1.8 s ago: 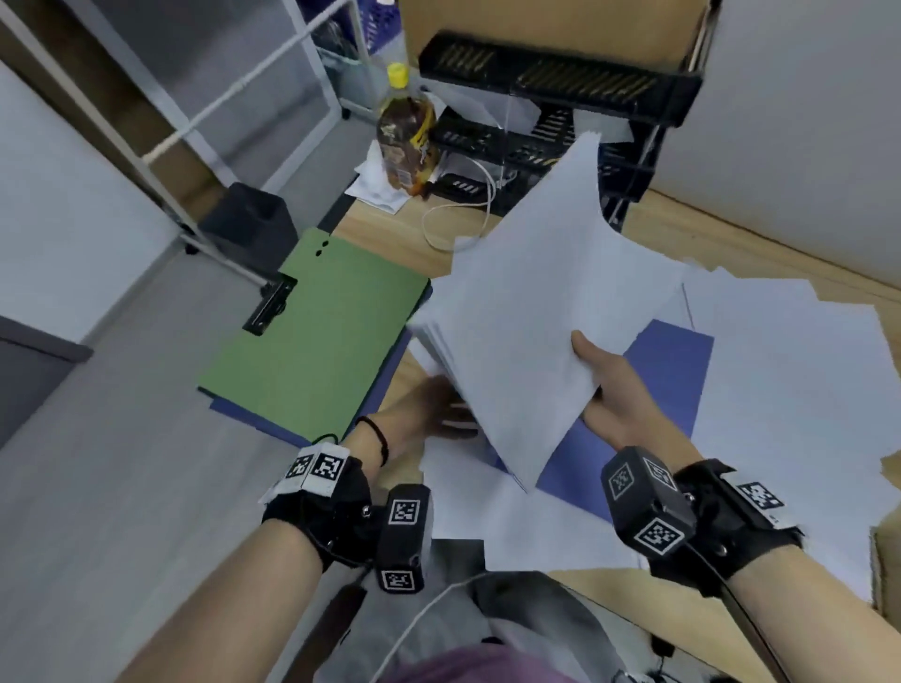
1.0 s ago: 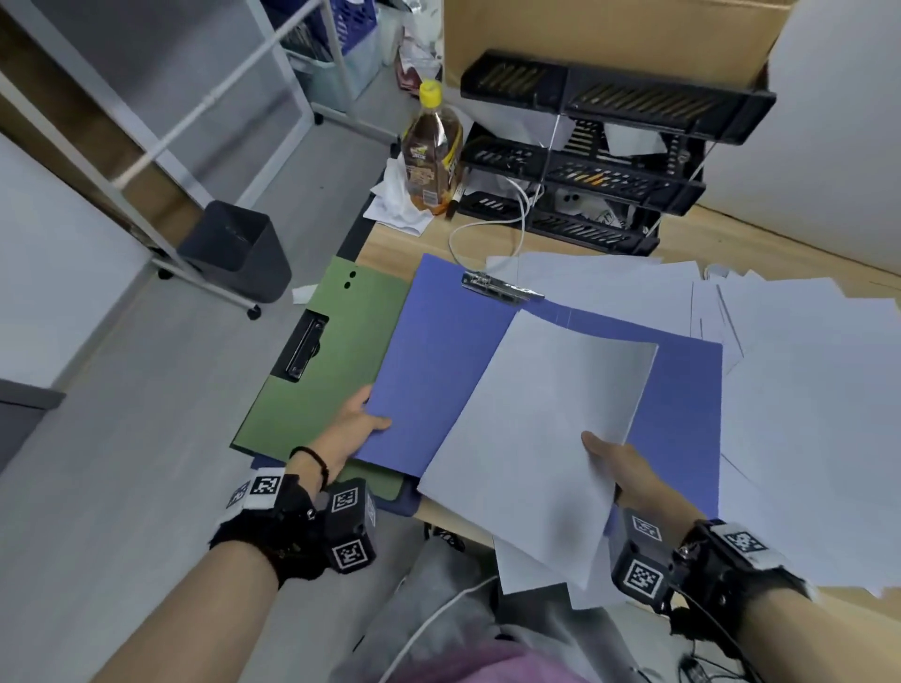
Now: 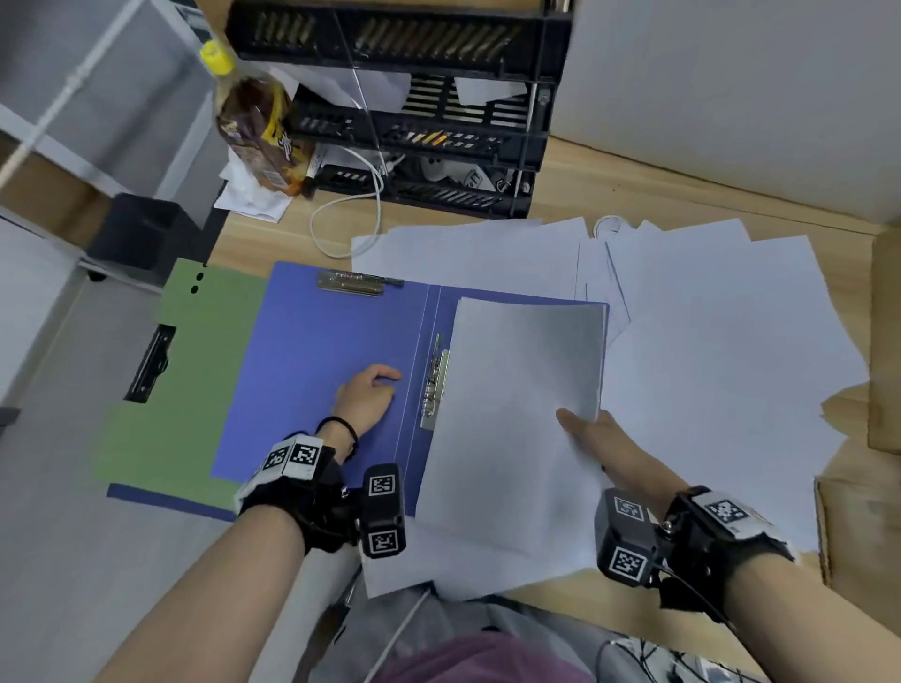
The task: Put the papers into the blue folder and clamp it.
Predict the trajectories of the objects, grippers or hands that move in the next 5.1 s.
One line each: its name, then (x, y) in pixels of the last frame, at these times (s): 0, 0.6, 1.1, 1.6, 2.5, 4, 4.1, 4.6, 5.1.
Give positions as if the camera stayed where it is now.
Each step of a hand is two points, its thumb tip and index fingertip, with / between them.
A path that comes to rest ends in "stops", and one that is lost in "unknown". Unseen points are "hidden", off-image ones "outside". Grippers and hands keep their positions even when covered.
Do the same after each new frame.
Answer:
stack of white paper: (514, 423) (512, 422) (505, 409) (513, 409) (465, 425) stops
bunch of white paper sheets: (725, 345) (725, 345) (725, 345) (725, 345) (725, 345) (649, 328) (651, 320) (689, 298) (697, 219)
left hand: (385, 388)/(401, 376) (431, 365)/(437, 349) (425, 394)/(431, 388) (430, 411)/(421, 406) (402, 385)/(405, 394) (588, 305)/(584, 303) (583, 306)/(582, 301) (662, 293)/(640, 283) (640, 244)/(628, 234)
right hand: (553, 401)/(560, 410) (550, 408)/(543, 415) (548, 396)/(541, 393) (565, 409)/(561, 398) (560, 430)/(548, 415) (766, 367)/(781, 350) (779, 359)/(798, 342) (774, 360)/(794, 346) (779, 332)/(808, 344)

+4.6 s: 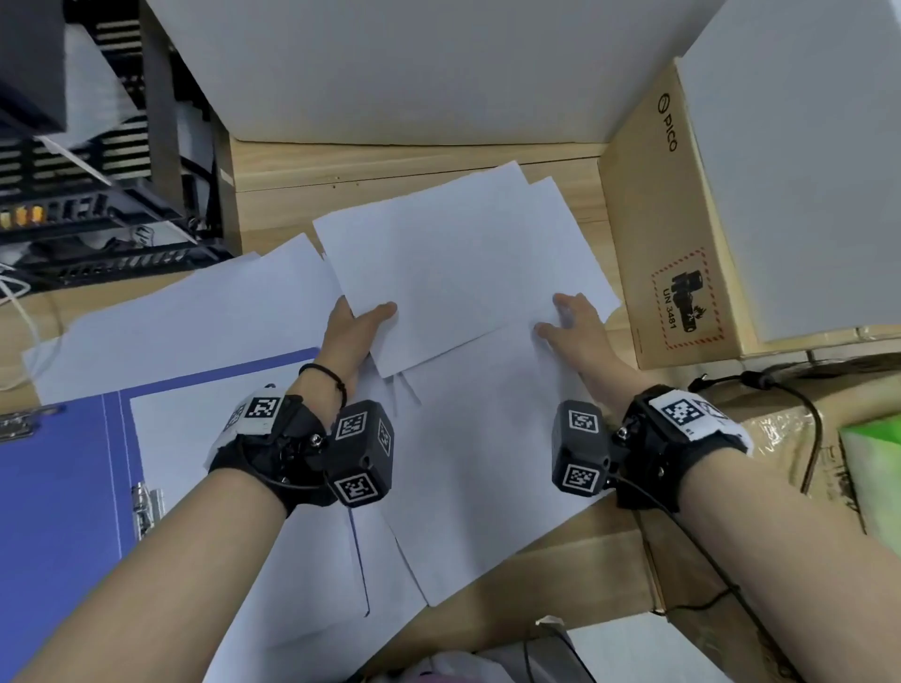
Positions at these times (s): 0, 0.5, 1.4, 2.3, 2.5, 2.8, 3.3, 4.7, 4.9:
bunch of white paper sheets: (458, 275) (416, 199) (162, 323) (66, 417) (99, 427) (202, 445) (278, 462) (312, 489) (298, 495)
left hand: (396, 301)/(383, 289) (330, 269)/(323, 255) (130, 528)/(134, 490) outside outside (42, 541)/(55, 521) (185, 566)/(189, 548) (169, 558)/(154, 522) (134, 533)/(147, 507)
right hand: (536, 320)/(555, 293) (514, 304)/(556, 296) (290, 402)/(275, 404) (169, 536)/(154, 506) (217, 481)/(203, 476) (344, 453)/(336, 459) (314, 491)/(326, 473) (381, 472)/(382, 508) (355, 485)/(368, 505)

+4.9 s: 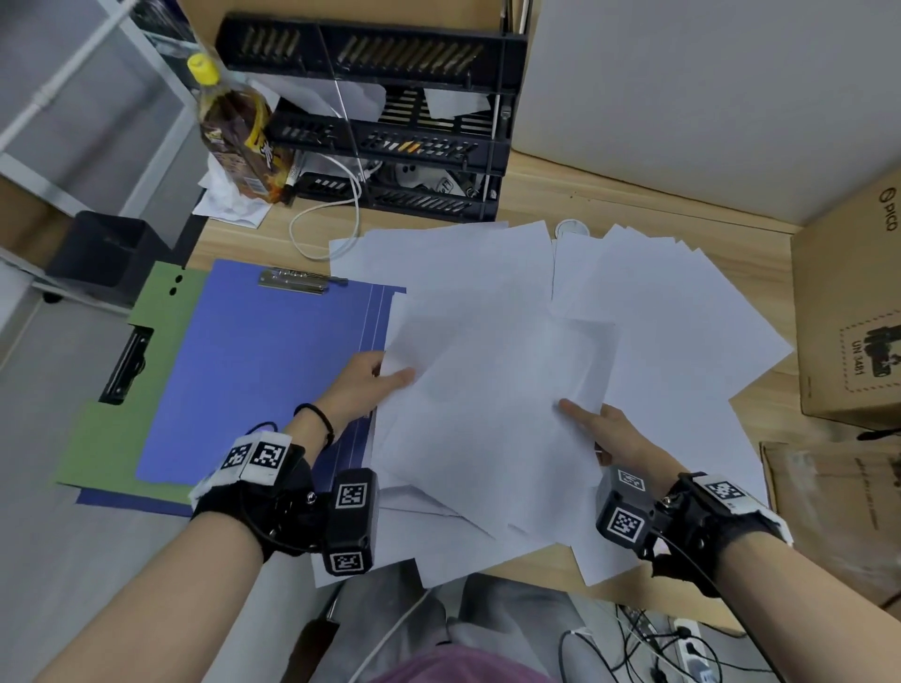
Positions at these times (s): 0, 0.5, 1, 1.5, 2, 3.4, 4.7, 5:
bunch of white paper sheets: (486, 408) (449, 360) (480, 387) (495, 396) (486, 388) (480, 322) (469, 361) (430, 329)
left hand: (415, 366)/(416, 357) (346, 322)/(352, 309) (393, 400)/(395, 384) (397, 366)/(387, 350) (403, 416)/(414, 414) (417, 331)/(412, 298) (421, 339)/(422, 326) (392, 336)/(395, 331)
right hand: (563, 401)/(567, 421) (552, 411)/(561, 418) (558, 394)/(563, 431) (567, 417)/(577, 433) (562, 416)/(566, 430) (561, 344)/(554, 310) (559, 373)/(539, 371) (631, 456)/(620, 438)

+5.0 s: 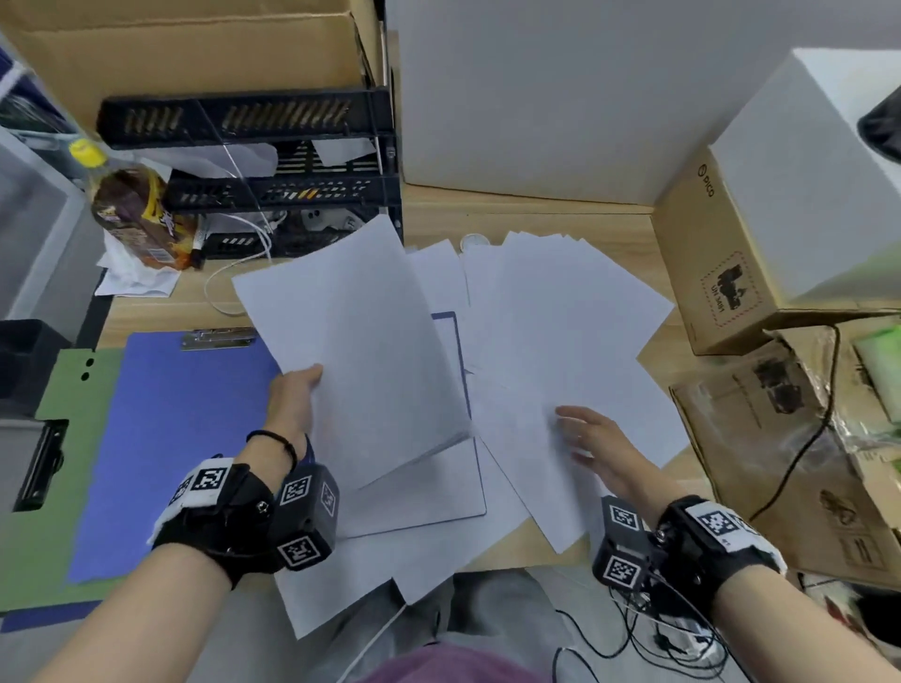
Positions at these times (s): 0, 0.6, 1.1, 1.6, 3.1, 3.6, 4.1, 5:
bunch of white paper sheets: (359, 352) (495, 390) (522, 336) (539, 341) (457, 416) (413, 254) (429, 306) (429, 360)
left hand: (323, 366)/(326, 363) (463, 354)/(444, 354) (488, 310)/(471, 303) (511, 306)/(507, 308) (407, 395)/(397, 371) (359, 302)/(354, 273) (371, 326)/(368, 294) (382, 374)/(371, 346)
right hand: (563, 423)/(551, 410) (598, 406)/(590, 383) (613, 336)/(604, 322) (611, 329)/(633, 325) (512, 394)/(504, 391) (494, 299)/(484, 273) (525, 303)/(510, 277) (487, 372)/(466, 353)

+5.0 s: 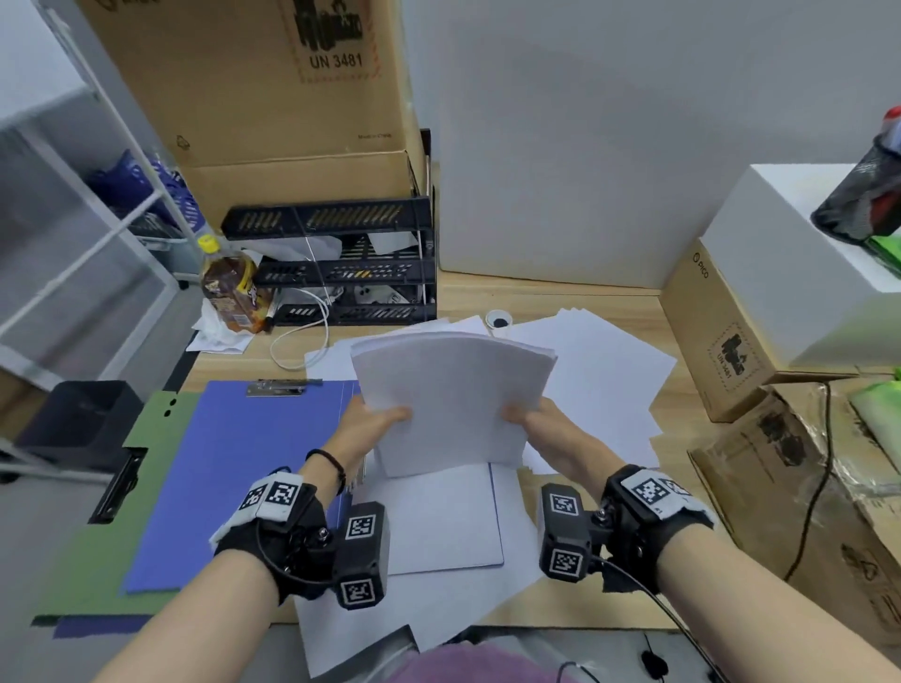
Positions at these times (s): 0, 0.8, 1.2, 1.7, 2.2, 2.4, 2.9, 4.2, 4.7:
bunch of white paper sheets: (453, 400) (455, 395) (465, 463) (481, 349) (495, 397) (497, 369) (504, 348) (303, 502) (271, 484)
left hand: (413, 408)/(406, 387) (407, 397)/(404, 386) (415, 385)/(418, 383) (394, 348)/(391, 341) (426, 424)/(424, 403) (415, 393)/(418, 374) (359, 367)/(360, 365) (229, 468)/(229, 457) (210, 456)/(220, 449)
right hand: (503, 413)/(486, 396) (501, 391)/(490, 393) (498, 422)/(499, 430) (554, 354)/(543, 348) (553, 424)/(548, 409) (562, 383)/(555, 370) (565, 369)/(561, 362) (338, 451)/(324, 460) (330, 453)/(319, 454)

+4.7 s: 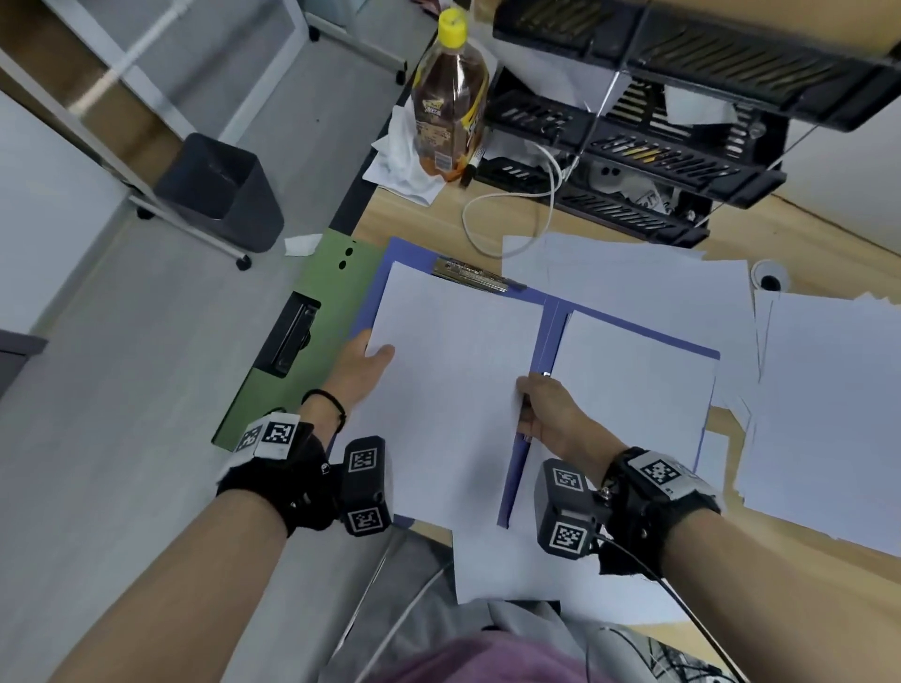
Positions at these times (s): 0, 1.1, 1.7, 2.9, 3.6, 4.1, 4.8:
blue folder: (528, 401) (528, 401) (528, 401) (528, 401) (532, 403) (536, 410) (651, 461)
left hand: (389, 345)/(395, 333) (397, 309)/(382, 289) (512, 296)/(522, 266) (446, 252)/(440, 248) (363, 324)/(371, 314) (363, 334)/(370, 329) (690, 400)/(660, 383)
right hand: (518, 389)/(510, 390) (546, 356)/(537, 347) (571, 328)/(559, 353) (568, 323)/(559, 353) (574, 341)/(562, 359) (588, 411)/(575, 414) (730, 448)/(687, 457)

